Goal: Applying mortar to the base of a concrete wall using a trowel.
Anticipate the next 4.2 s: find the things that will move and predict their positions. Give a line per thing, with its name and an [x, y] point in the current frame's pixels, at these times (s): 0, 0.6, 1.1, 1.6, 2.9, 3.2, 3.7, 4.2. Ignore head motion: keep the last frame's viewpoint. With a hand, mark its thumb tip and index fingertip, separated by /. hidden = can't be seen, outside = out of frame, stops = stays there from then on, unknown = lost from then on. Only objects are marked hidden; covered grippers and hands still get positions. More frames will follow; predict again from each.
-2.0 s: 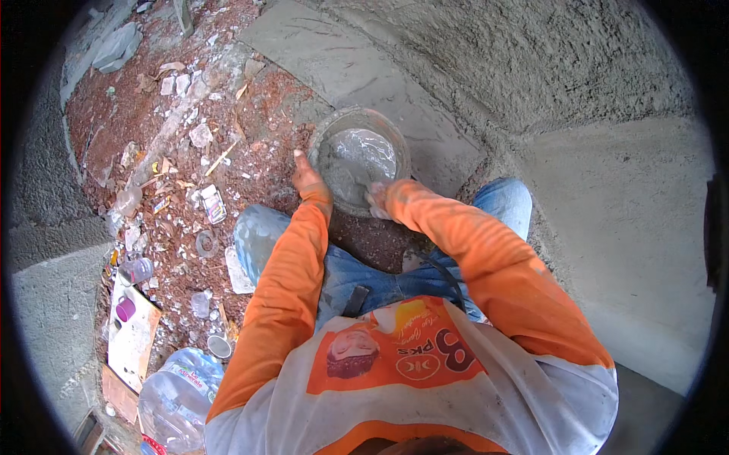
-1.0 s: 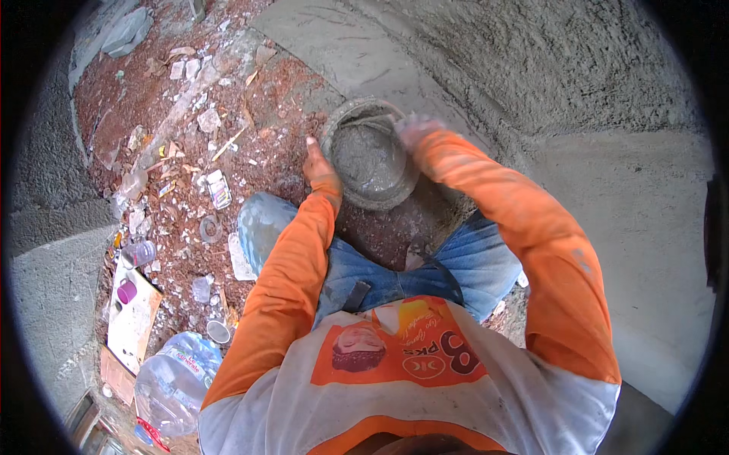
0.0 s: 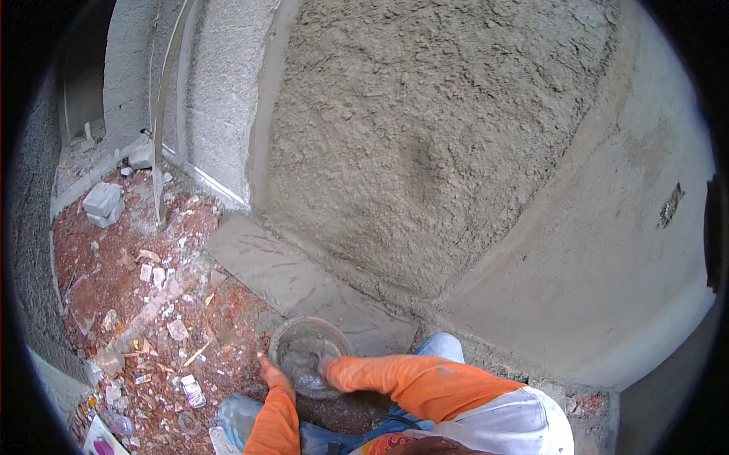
steel trowel with wooden handle: [305, 366] [321, 368] [318, 366] [320, 361] [325, 359] [330, 356] [337, 366] [356, 310]
right hand: [328, 369]/[326, 365] [338, 388]/[335, 384] [339, 383]/[339, 378] [338, 376]/[341, 374] [359, 377]/[361, 374] [360, 368]/[364, 361] [374, 354]/[376, 356] [391, 324]/[391, 320]

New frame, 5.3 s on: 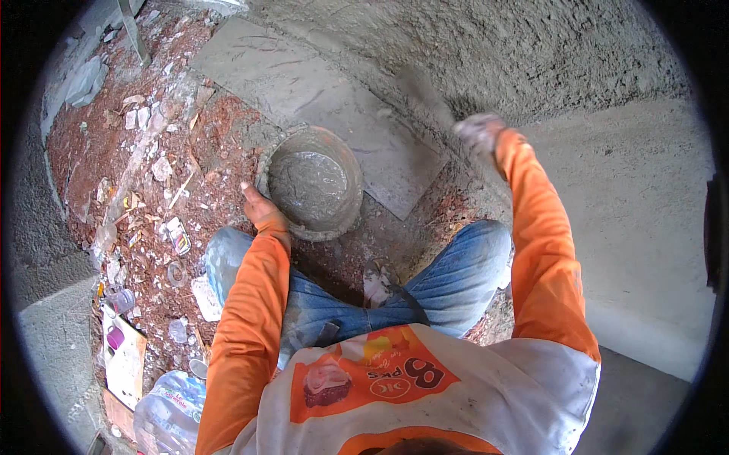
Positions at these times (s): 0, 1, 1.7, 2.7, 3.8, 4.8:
round mortar bucket: [310, 183] [312, 201] [333, 204] [347, 211] [358, 218] [357, 212]
steel trowel with wooden handle: [427, 100] [327, 213] [488, 131] [358, 219] [360, 232] [628, 110]
left hand: [245, 180]/[257, 189] [247, 179]/[257, 194] [283, 182]/[292, 193] [284, 185]/[289, 193] [302, 188]/[310, 199] [294, 186]/[298, 199]
right hand: [458, 131]/[463, 136] [366, 230]/[369, 219] [506, 184]/[505, 179] [391, 254]/[399, 243] [383, 240]/[380, 238] [620, 157]/[615, 155]

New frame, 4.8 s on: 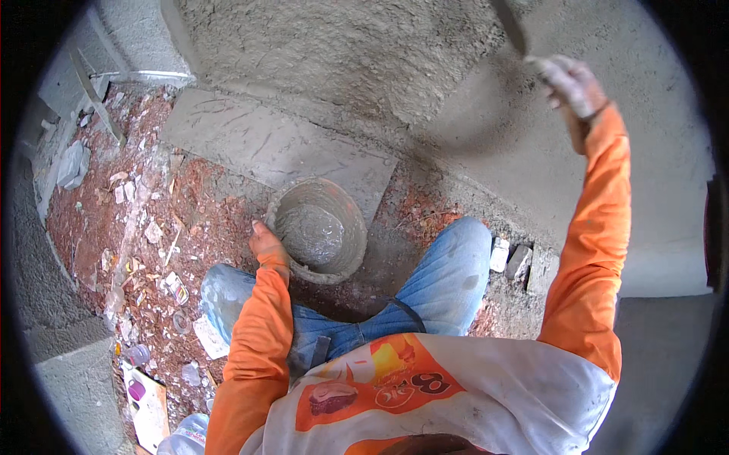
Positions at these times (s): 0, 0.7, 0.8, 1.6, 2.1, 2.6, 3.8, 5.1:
round mortar bucket: [317, 230] [316, 229] [316, 229] [324, 234] [318, 230] [316, 230] [318, 237] [262, 246]
steel trowel with wooden handle: [511, 28] [457, 104] [468, 94] [330, 237] [328, 225] [447, 28] [307, 215] [284, 249]
left hand: [254, 218]/[264, 231] [253, 219]/[262, 229] [253, 219]/[262, 230] [275, 215]/[286, 227] [257, 218]/[270, 229] [258, 218]/[267, 229] [253, 219]/[269, 226] [218, 244]/[234, 255]
right hand: [526, 76]/[523, 79] [493, 127]/[497, 122] [511, 119]/[514, 115] [359, 255]/[354, 249] [366, 239]/[372, 227] [454, 72]/[457, 80] [368, 217]/[367, 207] [320, 271]/[321, 267]

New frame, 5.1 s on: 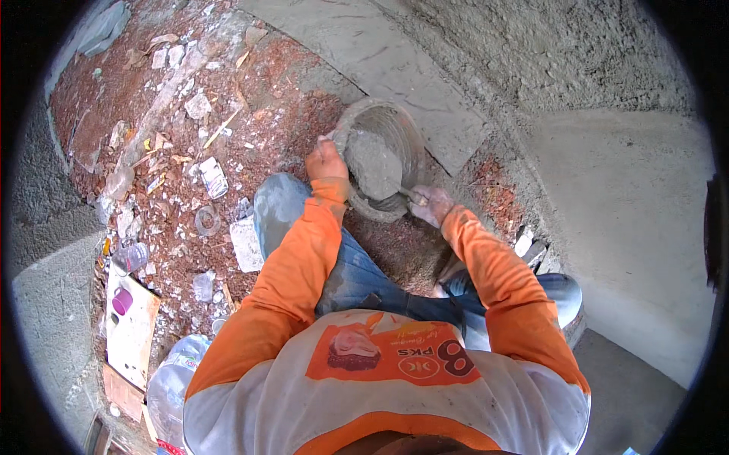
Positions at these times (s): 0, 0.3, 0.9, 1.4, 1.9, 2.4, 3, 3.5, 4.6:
round mortar bucket: [378, 158] [347, 135] [342, 127] [367, 133] [353, 125] [349, 130] [352, 126] [361, 132] [372, 136]
steel trowel with wooden handle: [377, 167] [360, 135] [576, 22] [359, 105] [354, 138] [355, 96] [404, 75] [367, 156] [364, 106]
left hand: [324, 137]/[332, 156] [286, 141]/[294, 146] [275, 129]/[284, 138] [310, 118]/[312, 130] [294, 119]/[302, 131] [282, 129]/[288, 134] [287, 125]/[296, 134] [300, 121]/[311, 137] [315, 122]/[324, 141]
right hand: [411, 202]/[411, 199] [399, 172]/[404, 158] [559, 53]/[554, 59] [393, 114]/[393, 110] [401, 161]/[397, 153] [422, 105]/[415, 100] [449, 95]/[442, 99] [395, 144]/[394, 142] [386, 124]/[386, 123]

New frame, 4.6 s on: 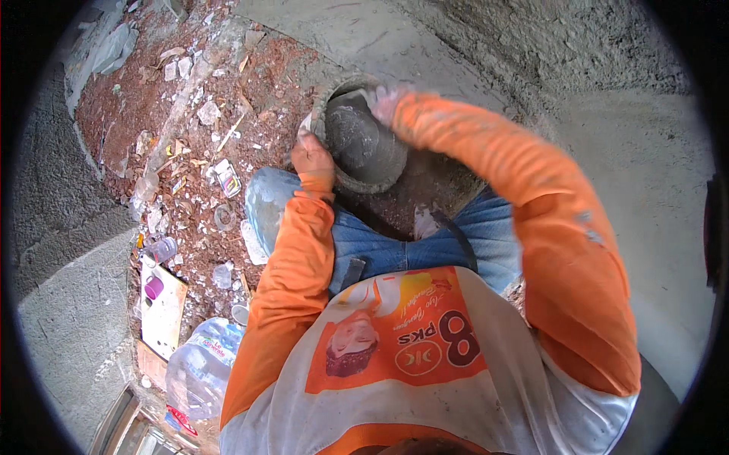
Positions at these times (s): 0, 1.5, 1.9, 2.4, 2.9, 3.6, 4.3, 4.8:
round mortar bucket: [360, 133] [281, 95] [251, 110] [283, 98] [285, 109] [286, 108] [287, 87] [283, 100]
steel trowel with wooden handle: [354, 101] [313, 99] [273, 61] [333, 15] [307, 138] [248, 69] [311, 67] [310, 130]
left hand: [296, 127]/[312, 142] [224, 122]/[245, 125] [198, 149]/[215, 152] [231, 113]/[247, 123] [235, 109]/[249, 123] [223, 119]/[234, 122] [243, 95]/[254, 99] [242, 104]/[254, 107]
right hand: [379, 118]/[381, 116] [371, 110]/[375, 98] [344, 38]/[353, 41] [389, 14]/[389, 16] [337, 134]/[333, 127] [303, 61]/[313, 50] [360, 48]/[356, 45] [335, 129]/[333, 121]

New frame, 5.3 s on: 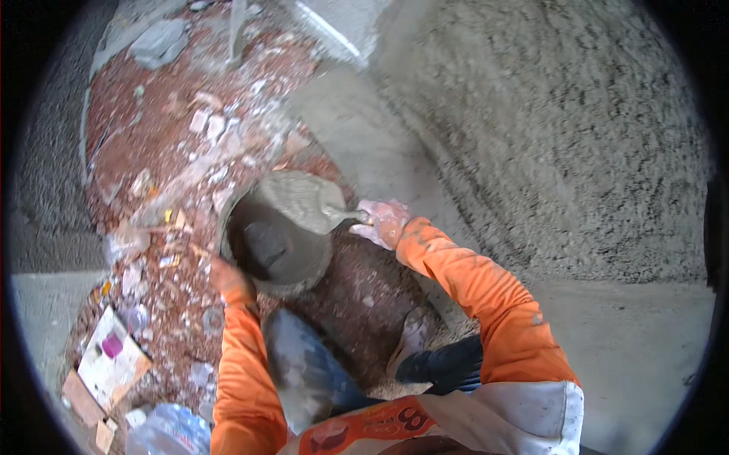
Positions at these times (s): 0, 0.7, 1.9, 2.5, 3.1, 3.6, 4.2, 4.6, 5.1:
round mortar bucket: [275, 237] [297, 225] [285, 227] [278, 235] [295, 227] [285, 229] stops
steel trowel with wooden handle: [305, 201] hidden [317, 242] [412, 97] [496, 3] [349, 190] [489, 63] [449, 70] [444, 140]
left hand: [220, 255]/[217, 253] [248, 233]/[261, 251] [228, 230]/[242, 239] [211, 253]/[225, 258] [243, 229]/[251, 241] [224, 235]/[238, 244] [230, 241]/[243, 251] [226, 233]/[238, 240] [225, 233]/[234, 241]
right hand: [356, 230]/[365, 216] [418, 110]/[426, 113] [353, 235]/[359, 232] [427, 115]/[435, 115] [511, 37]/[523, 37] [375, 210]/[379, 203] [510, 86]/[512, 92] [473, 146]/[474, 133] [454, 172]/[456, 166]

